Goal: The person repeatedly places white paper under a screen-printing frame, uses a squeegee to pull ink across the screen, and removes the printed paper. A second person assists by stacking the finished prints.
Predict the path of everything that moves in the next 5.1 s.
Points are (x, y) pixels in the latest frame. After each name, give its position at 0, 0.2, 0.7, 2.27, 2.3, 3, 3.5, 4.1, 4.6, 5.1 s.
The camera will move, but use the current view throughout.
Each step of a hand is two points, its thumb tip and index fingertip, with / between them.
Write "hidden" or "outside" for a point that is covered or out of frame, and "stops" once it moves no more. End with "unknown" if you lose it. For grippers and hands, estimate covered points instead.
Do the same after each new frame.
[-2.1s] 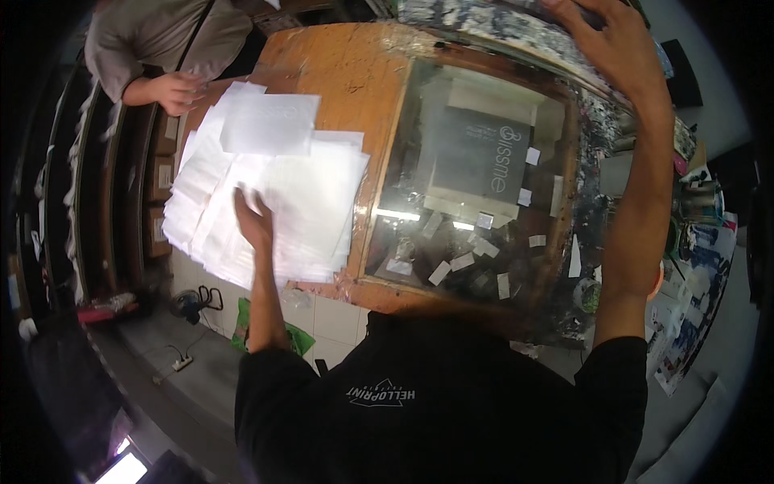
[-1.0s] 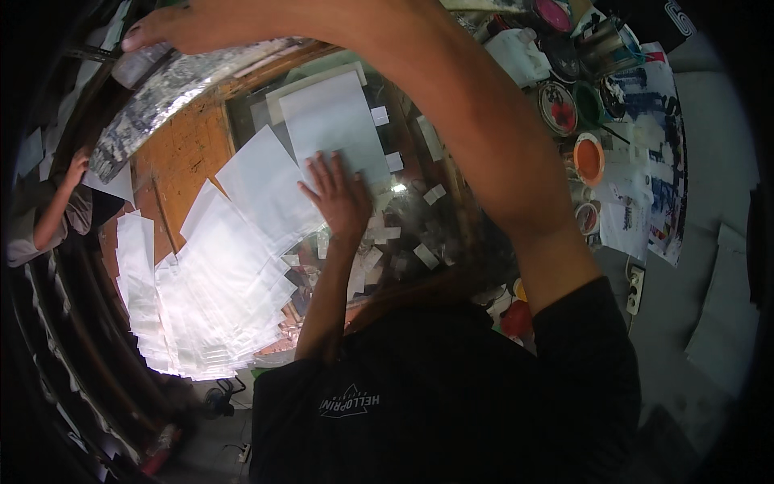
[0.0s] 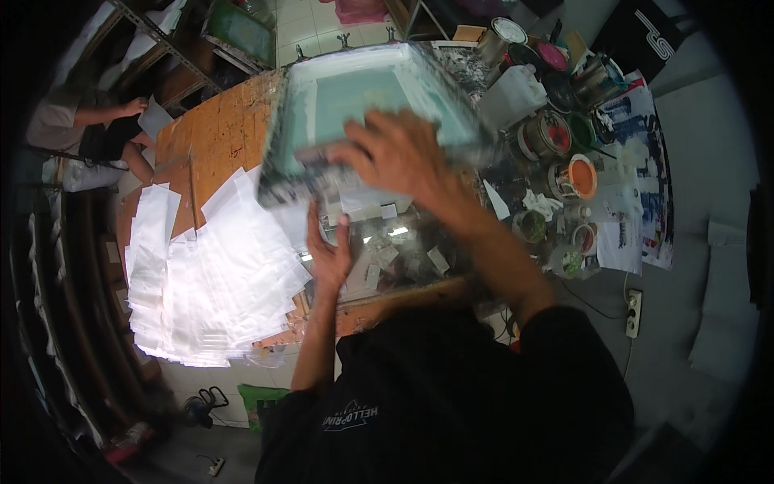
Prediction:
screen-printing frame: (373, 121) (370, 139) (368, 138) (342, 34) (333, 33) (343, 49) (344, 60) (366, 141) (366, 141) (372, 133)
squeegee: (345, 151) (373, 186) (371, 179) (298, 3) (289, 6) (296, 12) (308, 23) (360, 85) (375, 165) (374, 191)
white translucent sheet: (363, 201) hidden hidden (355, 124) (337, 135) (239, 145) hidden hidden hidden hidden
white translucent sheet: (283, 212) (283, 212) (283, 212) (283, 212) (283, 212) (366, 149) (371, 152) hidden hidden hidden
left hand: (344, 218)/(316, 196) (340, 226)/(350, 225) (341, 230)/(344, 230) (295, 142)/(294, 139) (276, 149)/(276, 146) (394, 181)/(378, 159) (384, 203)/(373, 181) (349, 231)/(357, 228) (345, 236)/(355, 231) (335, 234)/(342, 228)
right hand: (336, 157)/(350, 134) (368, 190)/(362, 165) (377, 180)/(356, 161) outside outside (328, 1)/(339, 8) (329, 18)/(352, 27) (363, 91)/(350, 83) (383, 176)/(366, 164) (368, 206)/(365, 183)

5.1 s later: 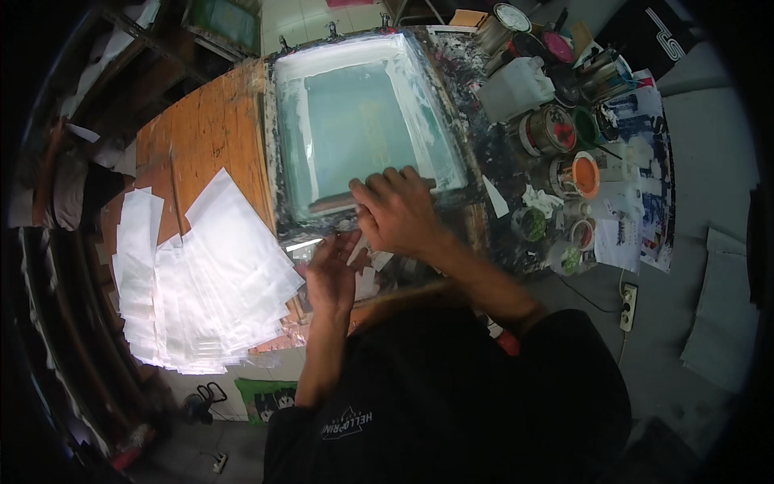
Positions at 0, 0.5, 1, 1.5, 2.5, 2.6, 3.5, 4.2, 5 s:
screen-printing frame: (365, 131) (314, 80) (311, 25) (349, 38) (370, 128) (361, 133) (364, 136) (361, 93) (297, 20)
squeegee: (369, 196) (287, 19) hidden hidden (367, 179) (364, 182) (353, 81) (340, 77) (306, 26)
white translucent sheet: hidden (362, 128) (163, 189) (163, 189) hidden hidden hidden hidden hidden
white translucent sheet: hidden hidden (249, 262) (358, 134) hidden hidden hidden (163, 195) (163, 195)
left hand: (327, 241)/(335, 233) (303, 123)/(301, 121) (175, 240)/(156, 253) (404, 176)/(398, 151) (325, 237)/(332, 219) (333, 235)/(340, 229) (335, 228)/(345, 227) (283, 164)/(289, 133) (208, 243)/(181, 256)
right hand: (362, 212)/(359, 187) (300, 4)/(344, 18) outside outside/(353, 3) (356, 184)/(352, 157) (371, 187)/(353, 162) (355, 90)/(340, 70) (321, 93)/(335, 44) outside

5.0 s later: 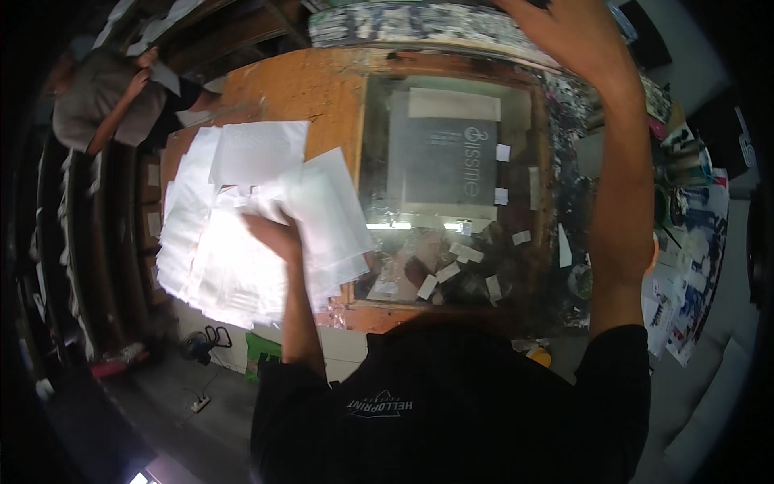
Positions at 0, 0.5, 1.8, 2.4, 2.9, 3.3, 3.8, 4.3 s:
screen-printing frame: (460, 29) (501, 63) (459, 149) (459, 149) (480, 133) (459, 92) (467, 58) (459, 76)
squeegee: (476, 43) (465, 2) (462, 82) (453, 221) (483, 177) (466, 35) (458, 30) (448, 23)
white translucent sheet: (324, 208) (467, 155) hidden hidden hidden (463, 168) (274, 145) (274, 145)
white translucent sheet: hidden hidden hidden hidden hidden hidden (320, 224) (456, 157)
white translucent sheet: hidden hidden hidden hidden hidden hidden (361, 219) (367, 201)
left hand: (280, 204)/(247, 208) (483, 190)/(474, 162) (415, 234)/(423, 235) (413, 238)/(421, 235) (411, 210)/(418, 199) (423, 116)/(420, 109) (335, 239)/(320, 223) (476, 196)/(469, 171)
right hand: outside (495, 2)/outside (466, 89)/(457, 79) (458, 239)/(448, 218) (449, 174)/(478, 147) (478, 22)/(507, 48) (463, 6)/(516, 24) (484, 13)/(490, 32)

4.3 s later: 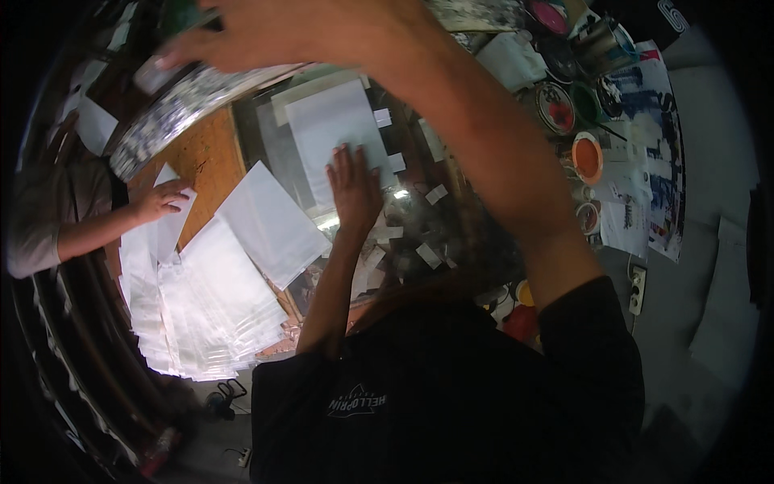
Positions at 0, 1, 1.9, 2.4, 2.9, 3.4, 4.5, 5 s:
screen-printing frame: (272, 75) (338, 132) (341, 134) (326, 119) (277, 66) (258, 51) (299, 94) (344, 131)
squeegee: (187, 58) (346, 182) (330, 90) (322, 161) (229, 12) outside (253, 64) (342, 66)
white translucent sheet: (339, 143) hidden hidden hidden (345, 145) (185, 228) (185, 228) hidden
white translucent sheet: (273, 223) (273, 223) (273, 223) (273, 223) (273, 223) (273, 223) (341, 161) hidden
left hand: (375, 171)/(359, 149) (320, 235)/(331, 229) (319, 237)/(335, 232) (287, 243)/(289, 228) (299, 117)/(300, 113) (219, 249)/(197, 263) (359, 201)/(339, 176) (329, 234)/(338, 229)
right hand: (212, 22)/(243, 28) (355, 187)/(335, 163) (333, 95)/(312, 77) (303, 190)/(292, 133) (224, 8)/outside (215, 12)/outside (236, 81)/(251, 33) (351, 67)/(337, 65)

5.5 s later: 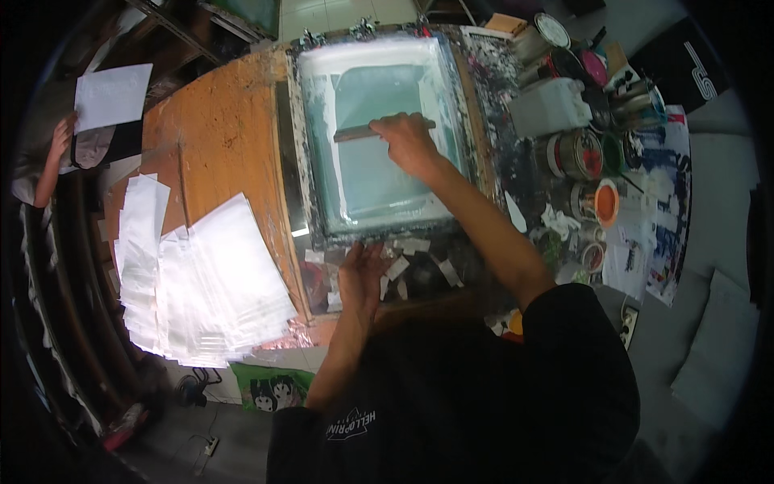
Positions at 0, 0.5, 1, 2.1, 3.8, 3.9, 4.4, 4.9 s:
screen-printing frame: (381, 139) (381, 139) (362, 91) (347, 27) (384, 138) (384, 138) (384, 138) (385, 93)
squeegee: (383, 129) (398, 213) (338, 38) hidden (381, 170) (374, 135) (386, 171) (368, 50)
white translucent sheet: hidden hidden (387, 163) (149, 284) hidden hidden hidden hidden
white translucent sheet: hidden hidden (247, 256) (323, 193) hidden hidden hidden (415, 163)
left hand: (354, 243)/(364, 238) (358, 248)/(363, 243) (322, 120)/(313, 110) (377, 198)/(368, 172) (352, 238)/(360, 236) (353, 236)/(361, 233) (355, 240)/(366, 243) (310, 125)/(309, 115)
right hand: (392, 139)/(375, 129) (403, 227)/(388, 209) (340, 16)/(383, 27) outside (388, 179)/(368, 156) (380, 140)/(360, 115) (393, 176)/(370, 153) (357, 57)/(384, 15)

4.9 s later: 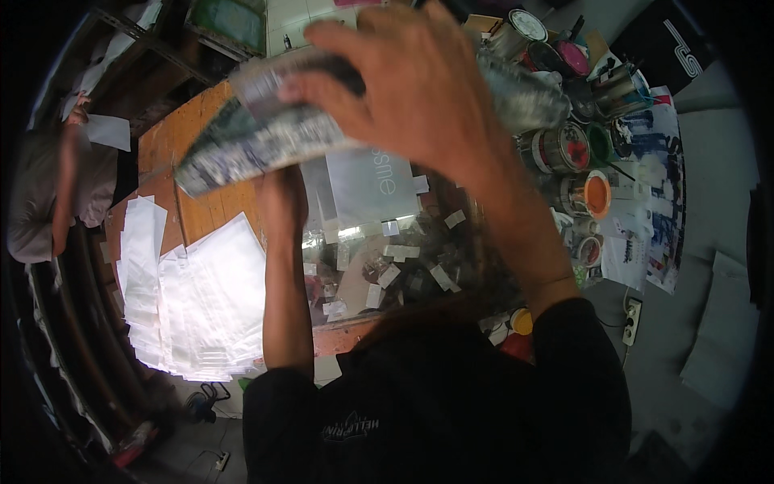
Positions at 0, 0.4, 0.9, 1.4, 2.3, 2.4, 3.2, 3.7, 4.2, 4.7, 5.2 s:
screen-printing frame: (345, 111) (313, 42) (318, 28) (319, 42) (333, 51) (326, 52) (335, 103) (363, 149) (363, 149) (363, 149) (330, 104)
squeegee: (314, 75) (243, 8) outside outside (248, 11) (239, 18) (292, 67) (350, 87) (365, 153) (376, 225) (271, 71)
white translucent sheet: (371, 175) (363, 161) (361, 164) (177, 230) hidden hidden hidden hidden hidden hidden hidden
white translucent sheet: hidden hidden (196, 285) (220, 310) (343, 176) (373, 159) (383, 195) hidden hidden hidden (355, 177)
left hand: (288, 148)/(288, 138) (320, 132)/(324, 130) (321, 139)/(323, 135) (196, 306)/(174, 307) (401, 188)/(386, 162) (414, 186)/(399, 160) (374, 222)/(356, 196) (346, 256)/(350, 248) (346, 259)/(356, 254) (344, 263)/(351, 257) (297, 134)/(296, 123)
right hand: (302, 84)/(327, 39) outside outside outside outside outside (288, 64)/(315, 38) (355, 92)/(341, 85) (373, 162)/(355, 153) (379, 238)/(364, 219) (254, 56)/(299, 41)

